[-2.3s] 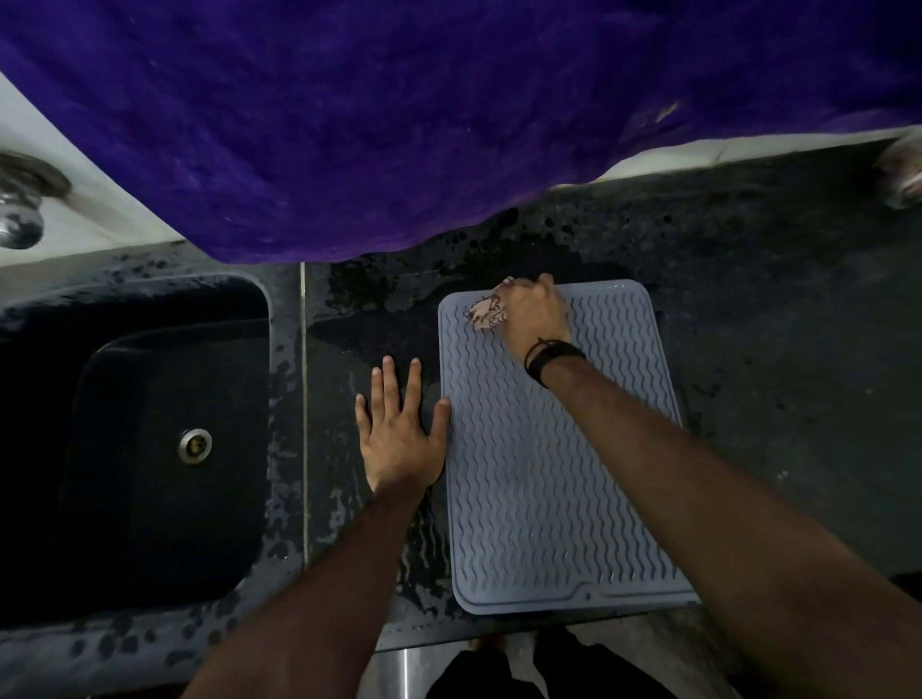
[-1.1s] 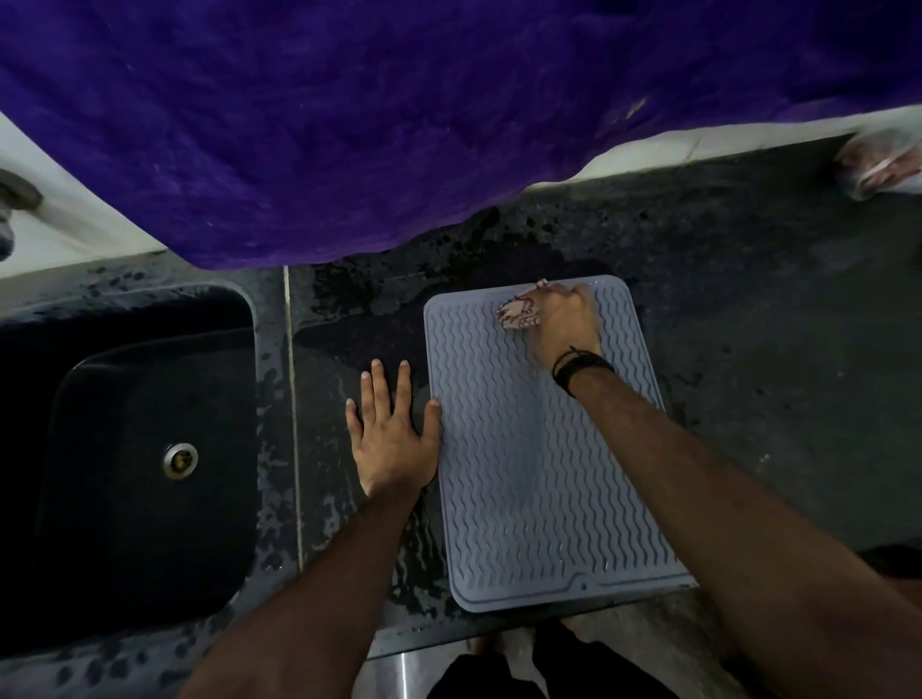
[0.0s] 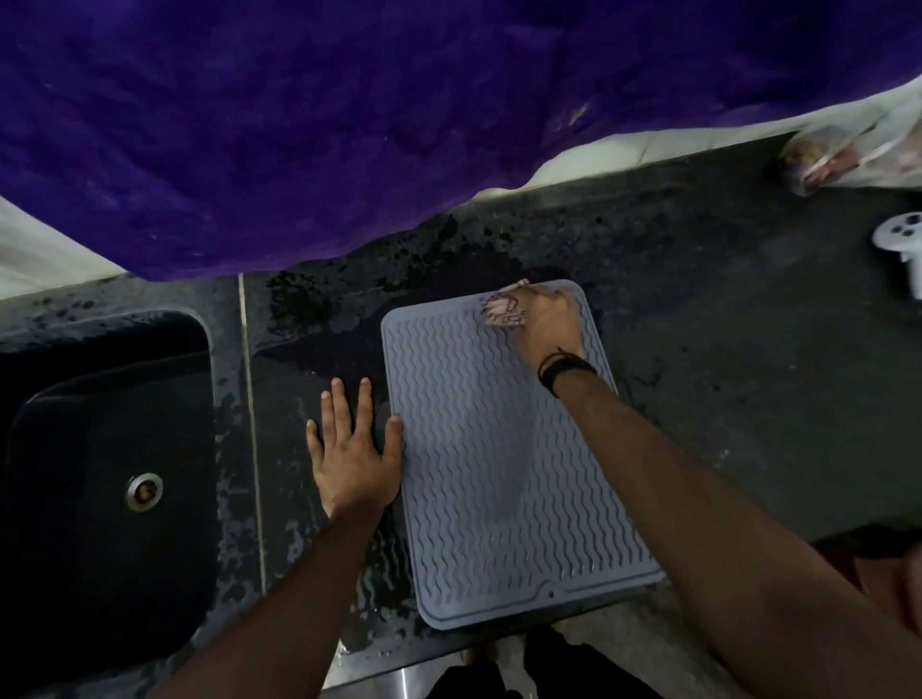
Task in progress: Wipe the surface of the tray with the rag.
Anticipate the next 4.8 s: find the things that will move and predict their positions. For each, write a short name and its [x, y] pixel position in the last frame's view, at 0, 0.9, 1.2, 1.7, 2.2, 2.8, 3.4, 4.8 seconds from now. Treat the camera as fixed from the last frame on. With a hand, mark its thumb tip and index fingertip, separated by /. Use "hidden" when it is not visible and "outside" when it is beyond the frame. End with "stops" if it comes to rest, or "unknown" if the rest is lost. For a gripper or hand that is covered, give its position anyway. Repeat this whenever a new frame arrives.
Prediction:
pink checkered rag: [503, 308] [431, 331] [455, 394] [438, 368] [480, 505] [499, 620] [508, 614] [521, 583]
left hand: [391, 417]/[358, 382] [392, 416]/[358, 382] [390, 417]/[358, 383] [391, 416]/[358, 383] [390, 416]/[358, 382] [391, 419]/[359, 384] [391, 418]/[359, 384] [400, 440]/[383, 403]
right hand: [522, 314]/[517, 297] [454, 334]/[445, 310] [476, 411]/[454, 372] [456, 378]/[441, 352] [504, 513]/[477, 483] [537, 641]/[504, 602] [549, 637]/[516, 594] [553, 608]/[524, 564]

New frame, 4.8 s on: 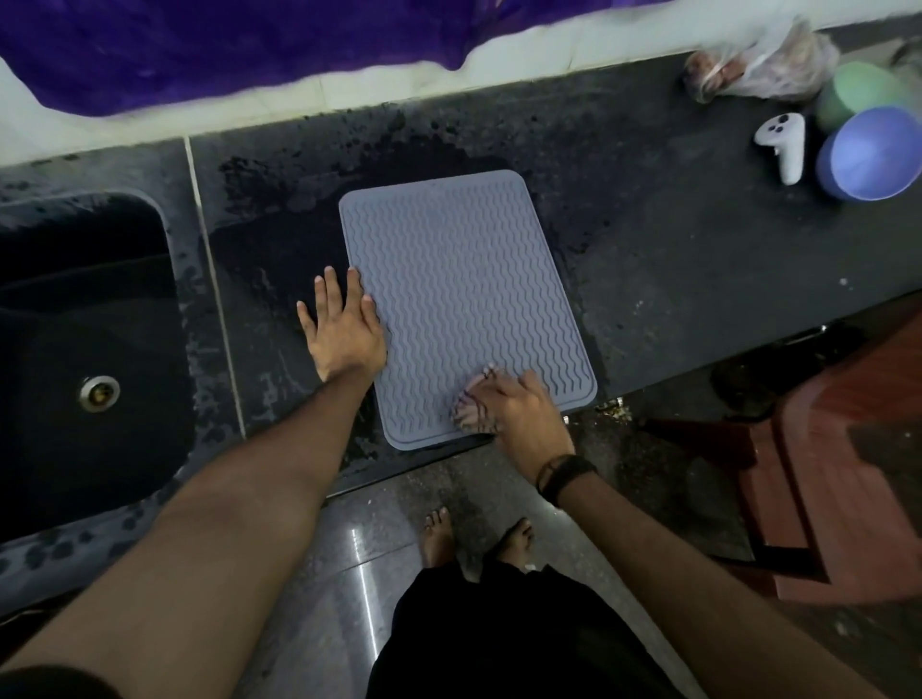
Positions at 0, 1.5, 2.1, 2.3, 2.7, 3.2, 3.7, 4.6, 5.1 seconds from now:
pink checkered rag: [475, 404] [451, 332] [442, 304] [431, 275] [417, 244] [399, 208] [349, 213] [424, 203] [451, 298]
right hand: [503, 420]/[478, 388] [468, 342]/[448, 313] [468, 309]/[444, 274] [453, 284]/[428, 252] [441, 251]/[421, 224] [420, 214]/[409, 188] [371, 210]/[352, 194] [443, 208]/[442, 194] [469, 310]/[455, 288]

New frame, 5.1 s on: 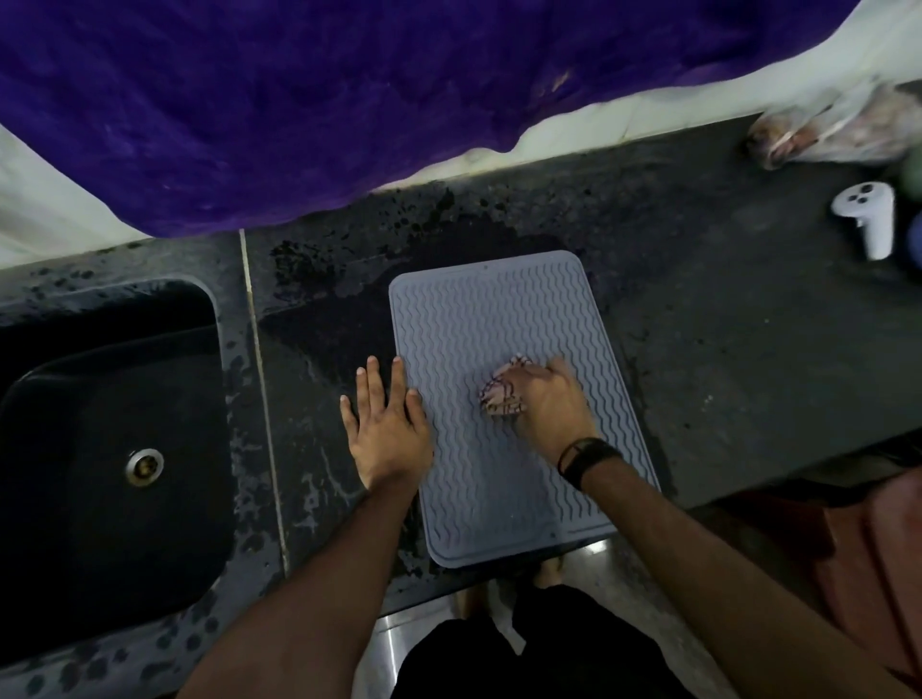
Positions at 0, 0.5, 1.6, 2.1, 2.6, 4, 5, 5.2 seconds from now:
pink checkered rag: [501, 392] [506, 380] [546, 537] [547, 560] [562, 520] [543, 419] [494, 300] [507, 342]
right hand: [521, 406]/[506, 380] [529, 396]/[514, 364] [576, 565]/[549, 521] [572, 576]/[548, 537] [586, 531]/[565, 496] [563, 427]/[537, 405] [518, 307]/[501, 286] [531, 354]/[511, 324]

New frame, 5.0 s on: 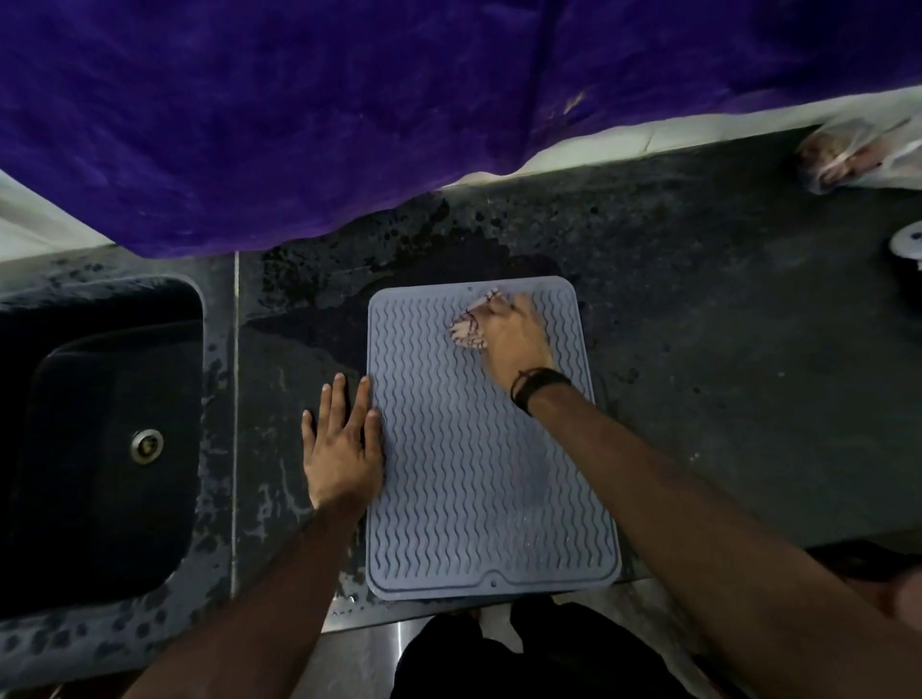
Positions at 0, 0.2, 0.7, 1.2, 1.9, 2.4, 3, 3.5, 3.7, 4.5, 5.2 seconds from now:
pink checkered rag: [471, 326] [479, 372] [466, 356] [455, 315] [385, 311] [479, 344] [484, 378] [485, 392] [495, 472] [503, 589] [539, 601]
right hand: [495, 336]/[481, 311] [502, 388]/[486, 353] [489, 367]/[475, 334] [474, 321]/[468, 306] [406, 314]/[402, 292] [500, 353]/[491, 330] [503, 391]/[493, 355] [508, 414]/[494, 379] [511, 502]/[501, 454] [526, 613]/[504, 562] [558, 622]/[542, 576]

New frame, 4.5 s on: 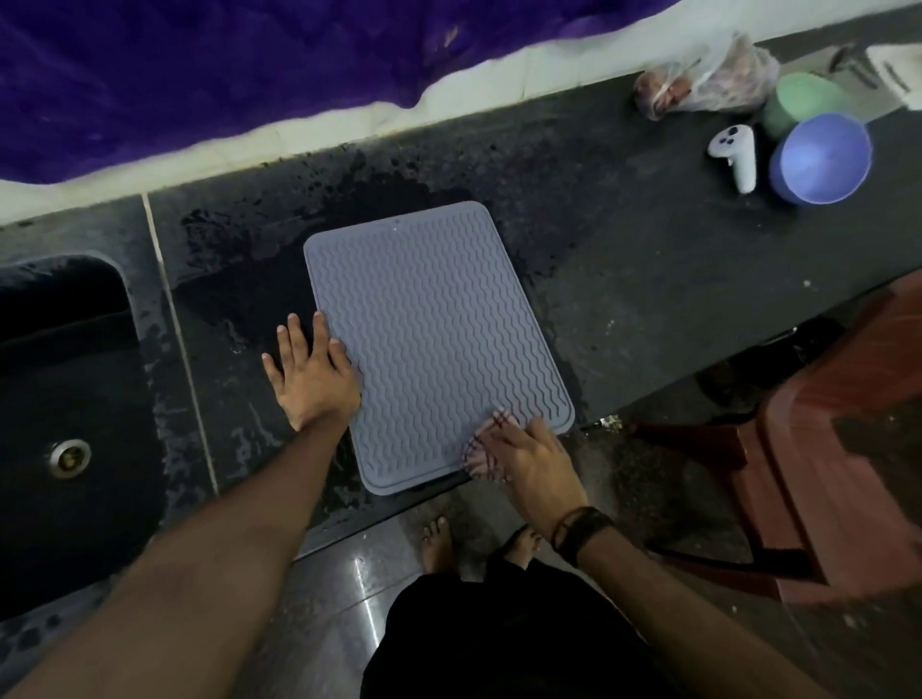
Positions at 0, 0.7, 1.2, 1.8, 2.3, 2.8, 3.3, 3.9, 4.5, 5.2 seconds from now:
pink checkered rag: [487, 451] [518, 453] [514, 453] [500, 439] [476, 363] [471, 330] [486, 366] [468, 332] [453, 303] [427, 231]
left hand: [330, 343]/[311, 316] [330, 343]/[311, 316] [345, 338]/[323, 310] [422, 318]/[403, 285] [424, 319]/[395, 286] [425, 320]/[407, 291] stops
right hand: [509, 462]/[482, 430] [537, 463]/[516, 433] [537, 458]/[516, 429] [533, 451]/[511, 421] [497, 377]/[485, 348] [495, 342]/[476, 317] [509, 370]/[483, 349] [489, 341]/[468, 308] [475, 312]/[457, 281] [448, 236]/[441, 221]

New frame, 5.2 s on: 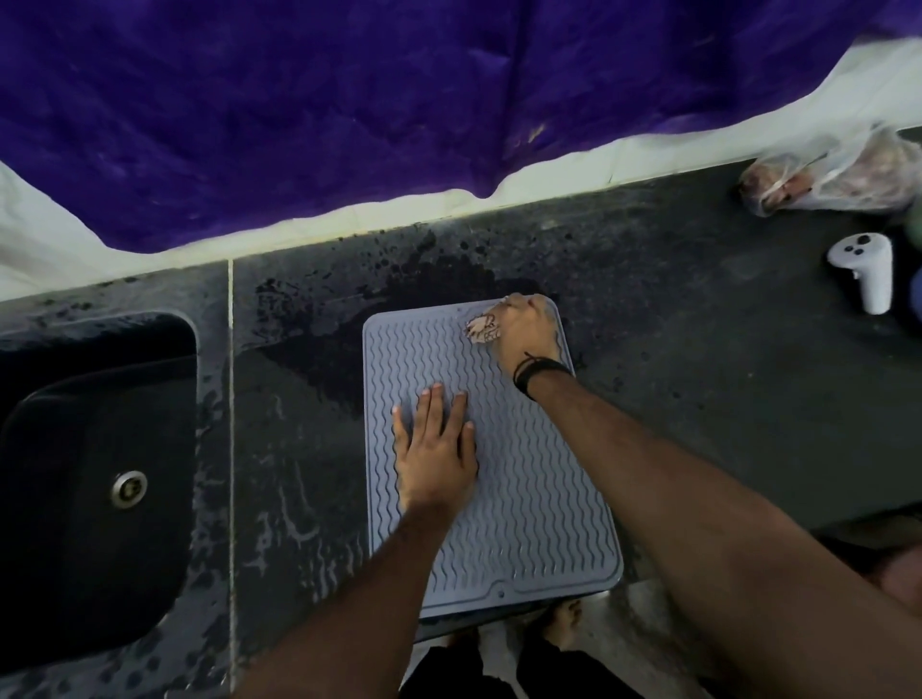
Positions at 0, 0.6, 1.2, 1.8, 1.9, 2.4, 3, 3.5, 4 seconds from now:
pink checkered rag: [484, 326] [515, 332] [498, 354] [527, 499] [520, 450] [547, 572] [552, 592] [555, 519] [568, 508]
left hand: [465, 422]/[454, 392] [464, 422]/[455, 392] [464, 423]/[454, 392] [464, 424]/[455, 393] [464, 425]/[456, 393] [464, 426]/[455, 395] [463, 426]/[455, 394] [502, 429]/[493, 388] [499, 427]/[485, 390]
right hand: [505, 334]/[501, 315] [537, 337]/[530, 321] [520, 368]/[507, 340] [549, 525]/[533, 480] [548, 484]/[535, 438] [574, 608]/[553, 558] [582, 621]/[558, 566] [581, 543]/[569, 498] [593, 531]/[579, 484]

